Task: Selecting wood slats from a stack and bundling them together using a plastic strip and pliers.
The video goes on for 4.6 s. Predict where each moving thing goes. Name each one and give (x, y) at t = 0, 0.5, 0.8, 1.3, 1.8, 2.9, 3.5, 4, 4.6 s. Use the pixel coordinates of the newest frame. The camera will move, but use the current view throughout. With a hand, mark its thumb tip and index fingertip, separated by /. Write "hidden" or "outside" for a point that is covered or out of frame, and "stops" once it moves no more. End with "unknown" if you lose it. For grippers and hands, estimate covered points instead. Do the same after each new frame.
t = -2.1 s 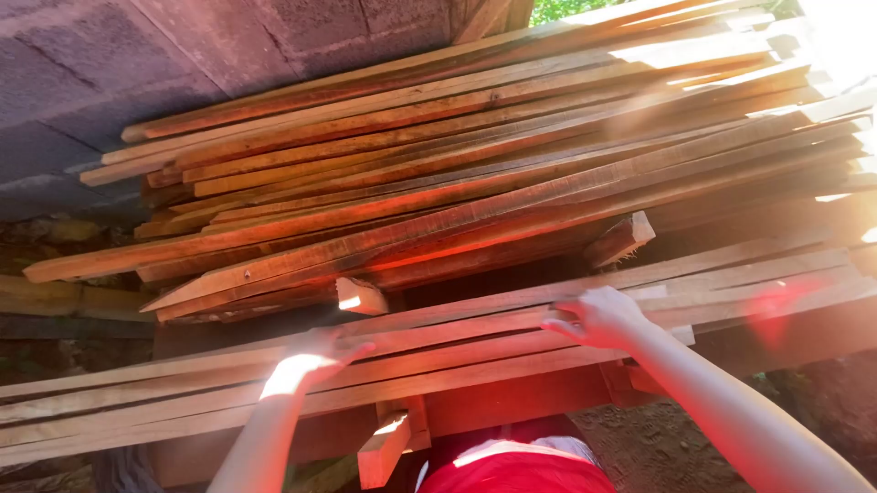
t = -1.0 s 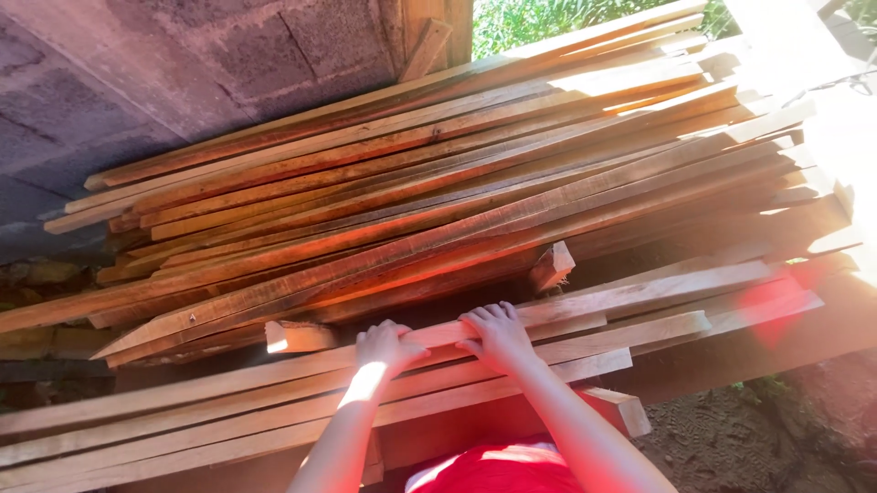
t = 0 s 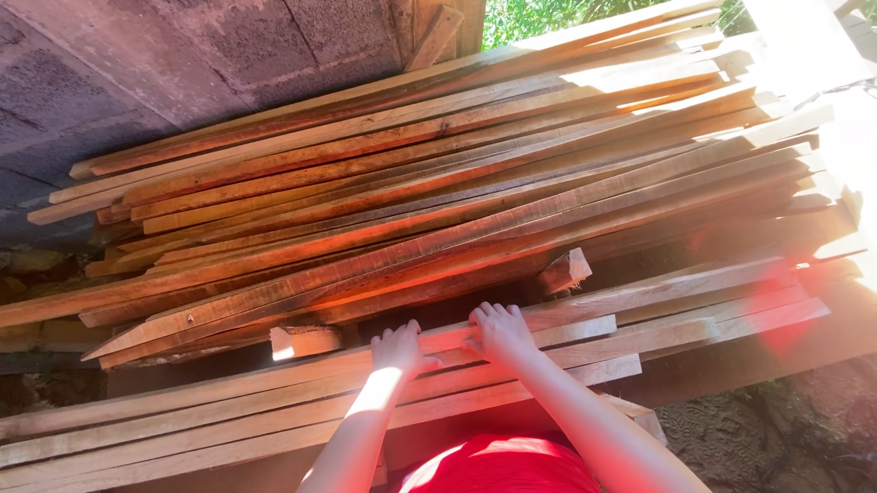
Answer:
long reddish wood slat: (404, 348) (409, 346) (411, 348) (411, 345) (410, 343) (416, 343) (430, 343) stops
left hand: (440, 368)/(416, 336) (439, 367)/(416, 332) (439, 369)/(418, 332) (440, 367)/(407, 326) (440, 365)/(405, 328) (445, 379)/(403, 330) (426, 377)/(400, 335) (421, 371)/(403, 330) (412, 352)/(402, 331)
right hand: (467, 343)/(477, 320) (459, 346)/(475, 328) (462, 353)/(472, 332) (460, 347)/(459, 323) (464, 340)/(464, 319) (463, 346)/(467, 320) (459, 366)/(453, 344) (444, 372)/(440, 357) (440, 365)/(447, 350)

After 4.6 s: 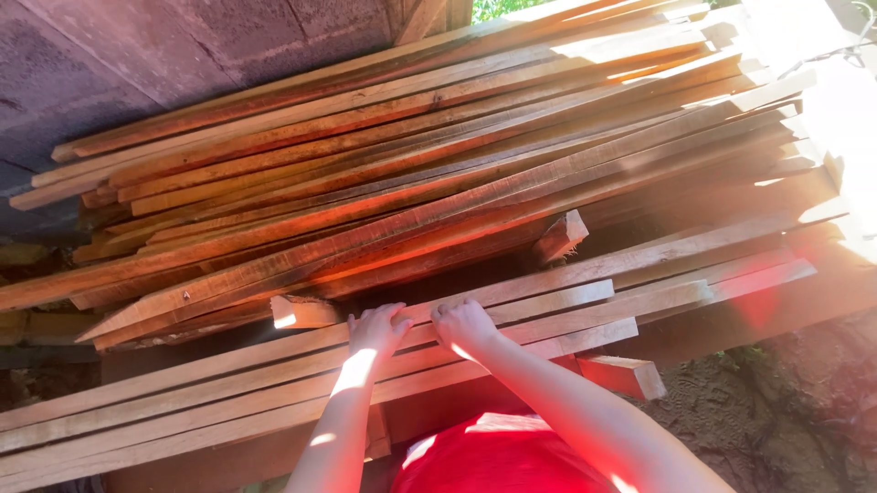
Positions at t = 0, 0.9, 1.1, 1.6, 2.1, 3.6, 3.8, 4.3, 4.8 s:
wood slat with dark stain: (240, 379) (258, 373) (261, 376) (258, 379) (279, 381) (417, 340) (437, 331) (458, 322) (458, 322)
long tan wood slat: (418, 360) (420, 356) (419, 356) (417, 357) (424, 361) (451, 353) (469, 345) (476, 343) (476, 343)
long pale wood slat: (260, 422) (262, 419) (263, 420) (259, 423) (281, 419) (413, 383) (435, 373) (464, 365) (464, 365)
left hand: (411, 322)/(400, 303) (423, 388)/(413, 337) (435, 388)/(411, 331) (428, 377)/(412, 330) (452, 374)/(431, 330) (583, 348)/(565, 294) (605, 321)/(590, 283) (694, 325)/(669, 244) (711, 314)/(678, 240)
right hand: (439, 334)/(445, 319) (451, 385)/(440, 328) (450, 378)/(437, 328) (440, 378)/(435, 325) (464, 377)/(452, 324) (661, 337)/(636, 275) (696, 326)/(671, 267) (754, 300)/(734, 250) (778, 181)/(757, 204)

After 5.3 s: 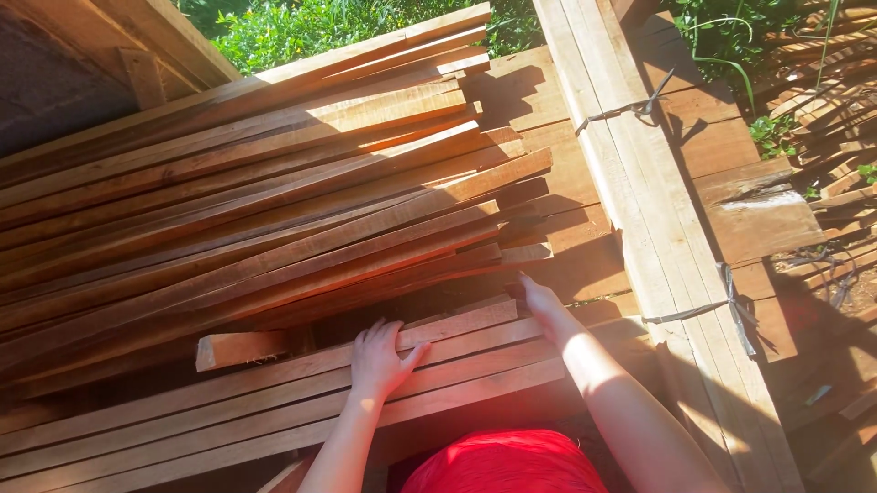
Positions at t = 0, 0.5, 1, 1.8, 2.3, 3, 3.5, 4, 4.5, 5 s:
long tan wood slat: (226, 431) (226, 431) (226, 431) (194, 440) (170, 449) (168, 436) stops
long pale wood slat: (192, 464) (192, 464) (192, 464) (192, 464) (192, 464) (187, 468) (174, 475) (172, 476) (180, 454) (180, 454)
left hand: (424, 345)/(398, 323) (427, 344)/(402, 323) (446, 386)/(406, 324) (436, 410)/(420, 347) (438, 408)/(419, 349) (440, 407)/(419, 349) (437, 410)/(418, 350) (437, 410)/(420, 351) (434, 410)/(417, 352) (453, 356)/(422, 315)
right hand: (523, 273)/(514, 286) (518, 276)/(494, 285) (585, 261)/(587, 256) (540, 300)/(530, 308) (515, 287)/(513, 296) (524, 280)/(521, 285) (535, 306)/(509, 310) (542, 309)/(516, 308) (546, 291)/(527, 293) (499, 302)/(498, 298)

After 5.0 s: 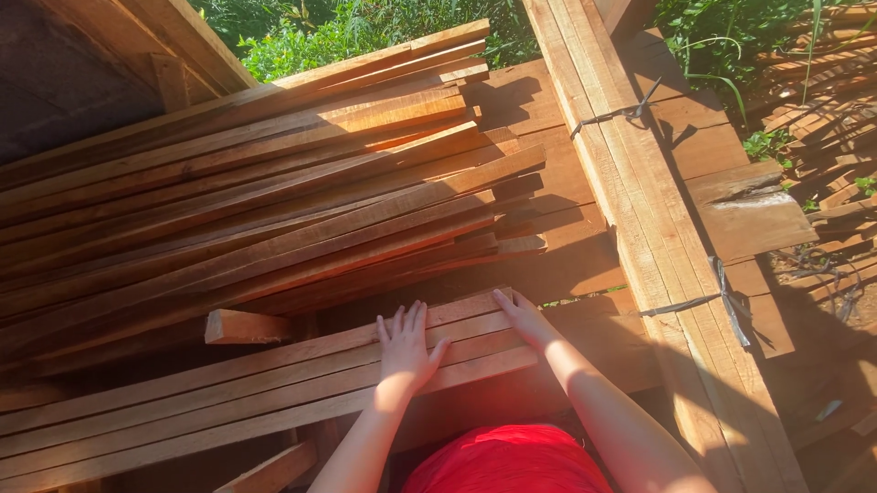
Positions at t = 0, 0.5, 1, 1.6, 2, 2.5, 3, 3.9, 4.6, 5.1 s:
long reddish wood slat: (151, 383) (169, 380) (175, 378) (174, 377) (160, 381) (160, 381) (160, 381) (160, 381) (157, 395) (107, 411)
long pale wood slat: (173, 446) (173, 446) (173, 446) (173, 446) (173, 446) (173, 446) (173, 446) (173, 446) (173, 446) (88, 477)
left hand: (449, 343)/(420, 302) (451, 319)/(436, 302) (453, 319)/(439, 301) (449, 324)/(429, 297) (426, 333)/(409, 307) (237, 399)/(216, 359) (179, 442)/(131, 408) (133, 469)/(102, 419) (154, 463)/(172, 457) (100, 450)/(139, 439)
right hand: (495, 292)/(495, 291) (493, 299)/(498, 285) (497, 300)/(507, 288) (519, 286)/(506, 289) (527, 286)/(529, 279) (319, 395)/(332, 359) (316, 385)/(341, 343) (166, 465)/(141, 409) (81, 420)/(135, 372) (65, 423)/(122, 414)

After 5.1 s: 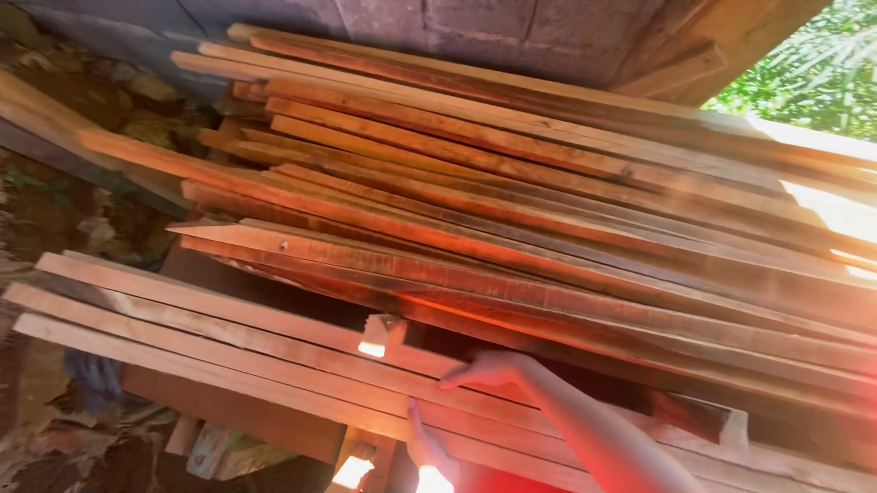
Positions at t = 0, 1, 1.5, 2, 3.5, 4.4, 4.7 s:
long reddish wood slat: (391, 352) (379, 351) (359, 335) (378, 336) (386, 346) (448, 358) (472, 356)
wood slat with dark stain: (384, 377) (384, 377) (384, 377) (384, 377) (384, 377) (384, 377) (474, 385)
long tan wood slat: (373, 397) (373, 397) (373, 397) (373, 397) (373, 397) (373, 397) (467, 404)
long pale wood slat: (373, 419) (349, 411) (336, 406) (330, 408) (380, 419) (436, 427) (466, 425)
right hand: (443, 390)/(450, 387) (450, 418)/(446, 385) (293, 354)/(321, 318) (262, 334)/(299, 323) (271, 334)/(321, 308) (558, 471)/(539, 472) (595, 444)/(565, 425)

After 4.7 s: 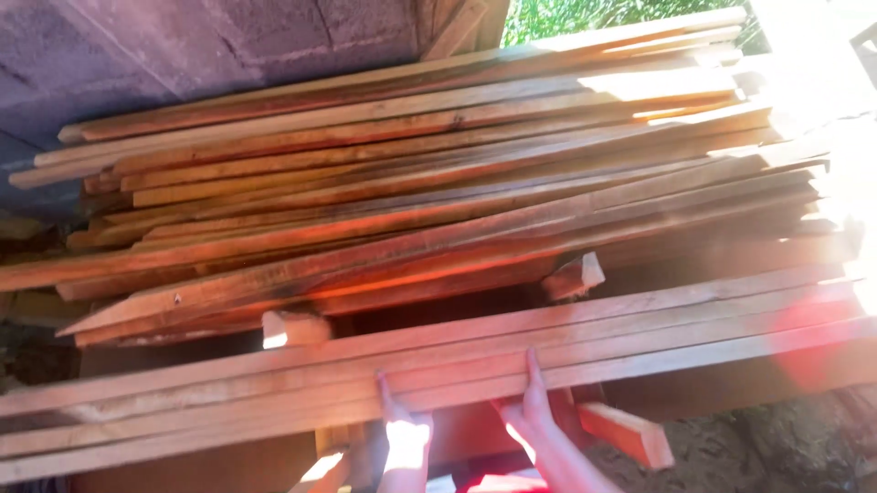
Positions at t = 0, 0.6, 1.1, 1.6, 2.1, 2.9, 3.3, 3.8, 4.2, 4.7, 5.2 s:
long reddish wood slat: (411, 338) (427, 347) stops
wood slat with dark stain: (415, 359) (432, 369) stops
long tan wood slat: (417, 378) (433, 389) stops
long pale wood slat: (425, 397) (440, 407) (444, 415) stops
left hand: (392, 415)/(400, 409) (418, 413)/(410, 410) (449, 419)/(438, 337) (448, 423)/(439, 340) stops
right hand: (530, 356)/(508, 356) (536, 362)/(516, 360) (540, 399)/(524, 383) (538, 393)/(529, 384) (516, 393)/(512, 382) (496, 404)/(491, 400) (515, 396)/(509, 384) (510, 393)/(502, 387) (495, 403)/(485, 395) (486, 405)/(478, 394) (483, 404)/(472, 398)

